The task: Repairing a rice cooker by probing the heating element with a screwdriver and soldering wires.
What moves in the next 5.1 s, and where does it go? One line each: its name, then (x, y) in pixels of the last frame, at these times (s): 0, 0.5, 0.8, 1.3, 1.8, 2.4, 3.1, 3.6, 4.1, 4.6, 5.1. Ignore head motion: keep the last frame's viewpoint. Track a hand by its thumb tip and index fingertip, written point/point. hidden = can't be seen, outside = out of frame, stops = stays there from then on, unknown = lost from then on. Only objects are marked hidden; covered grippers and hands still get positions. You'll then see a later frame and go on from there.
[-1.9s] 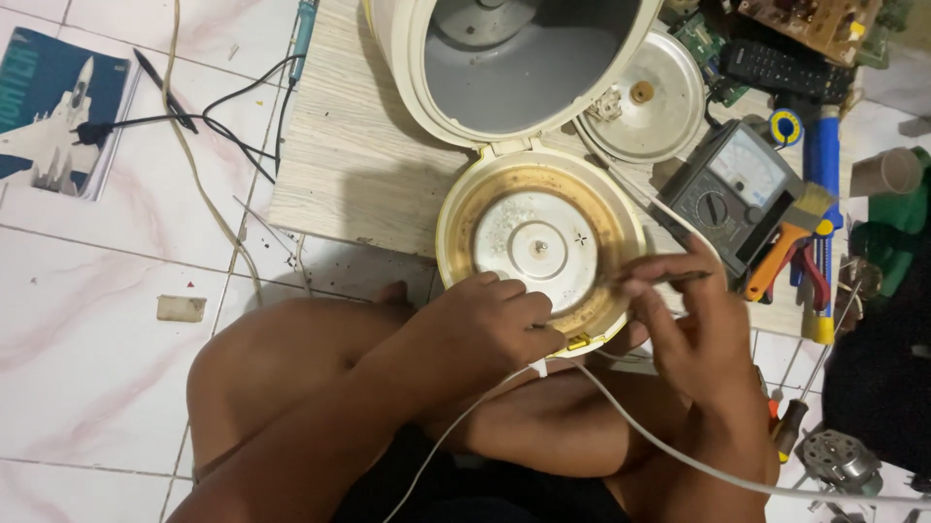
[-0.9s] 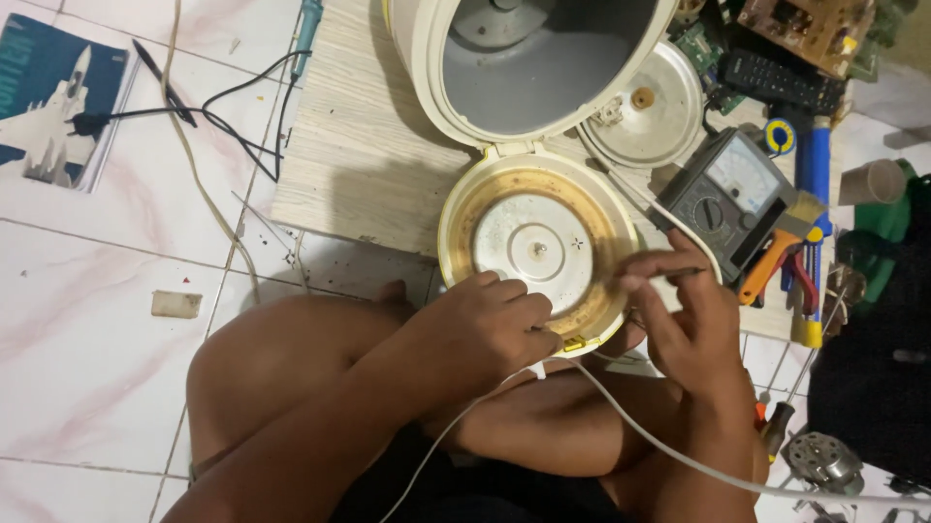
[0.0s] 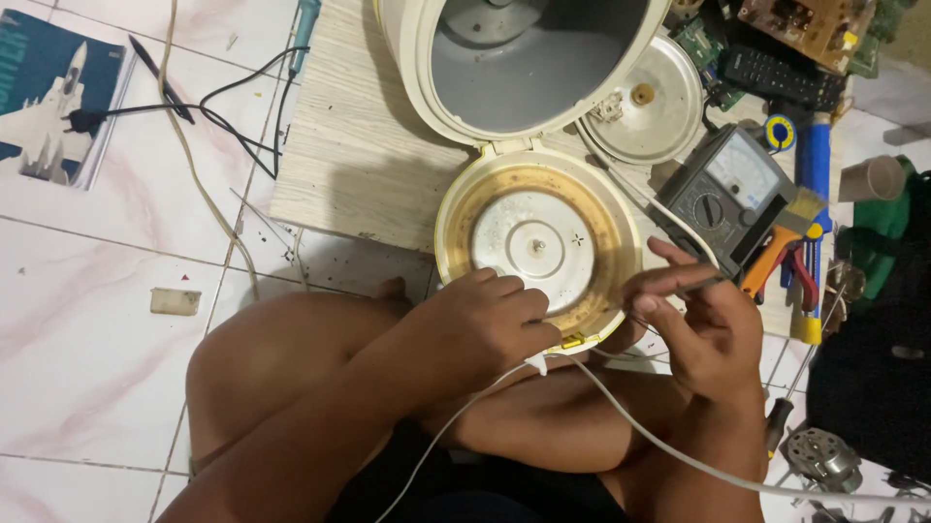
thin metal tool: (666, 286) (664, 308) (652, 305) (662, 295) (662, 292) (662, 284) (651, 292) (658, 291) (657, 287) (656, 294) (656, 296)
small white paper piece: (537, 363) (536, 348) (545, 316) (561, 297) (579, 296) (579, 298) (584, 309) (596, 296) stops
left hand: (547, 362)/(533, 344) (535, 367)/(537, 339) (558, 320)/(545, 303) (553, 307)/(551, 285) (558, 338)/(572, 304) (578, 367)/(578, 298) (538, 381)/(580, 314) (558, 367)/(586, 299) (609, 366)/(590, 300) (612, 367)/(592, 300) (597, 371)/(598, 290)
right hand: (643, 299)/(654, 291) (637, 316)/(632, 312) (627, 307)/(631, 299) (643, 305)/(642, 290) (642, 301)/(634, 291) (646, 291)/(642, 279) (635, 284)/(644, 278) (630, 305)/(641, 294) (644, 284)/(648, 274) (634, 291)/(637, 286) (644, 300)/(641, 289)

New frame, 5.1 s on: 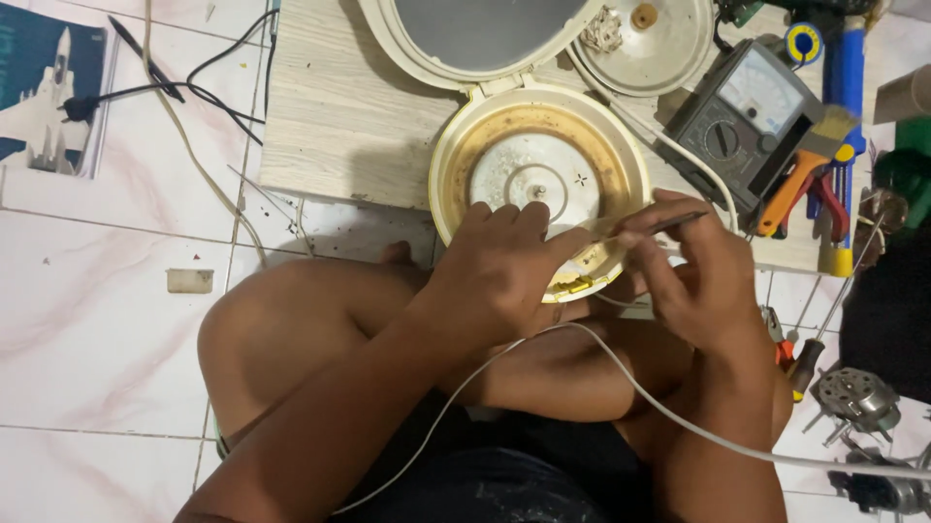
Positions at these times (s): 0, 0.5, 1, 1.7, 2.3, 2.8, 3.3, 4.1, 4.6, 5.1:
thin metal tool: (655, 228) (670, 219) (678, 222) (680, 220) (678, 224) (679, 218) (655, 232) (663, 218) (649, 227) (647, 238)
small white paper piece: (588, 234) (591, 233) (583, 242) (586, 233) (584, 233) (585, 233) (579, 247) (585, 237) (573, 253) (566, 255)
right hand: (643, 234)/(639, 223) (648, 228)/(647, 220) (640, 230)/(645, 227) (647, 230)/(653, 225) (646, 243)/(652, 233) (640, 233)/(646, 230) (627, 243)/(635, 236) (638, 227)/(645, 224) (623, 242)/(630, 236) (619, 251)/(623, 243)

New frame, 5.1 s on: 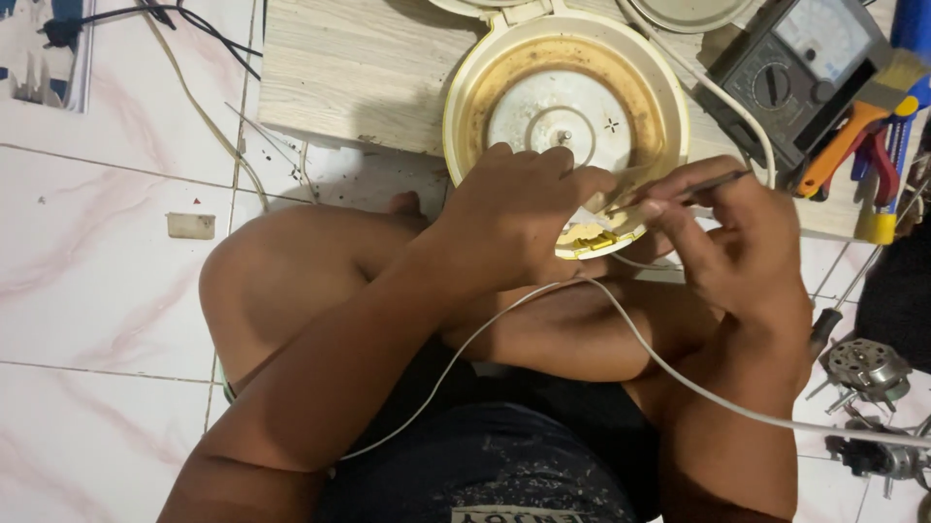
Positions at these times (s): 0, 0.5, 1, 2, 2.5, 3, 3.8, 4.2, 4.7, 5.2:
thin metal tool: (684, 192) (681, 194) (674, 191) (673, 196) (661, 201) (654, 206) (663, 196) stops
left hand: (602, 276)/(604, 183) (600, 274)/(599, 183) (599, 275)/(595, 190) (591, 277)/(592, 193) (587, 272)/(590, 196) (583, 268)/(587, 194) (584, 270)/(583, 198) (590, 265)/(589, 192) (584, 265)/(586, 193) (581, 266)/(586, 194)
right hand: (652, 206)/(656, 197) (649, 207)/(648, 199) (634, 205)/(644, 198) (629, 216)/(634, 215) (622, 216)/(633, 211) (620, 216)/(622, 215) stops

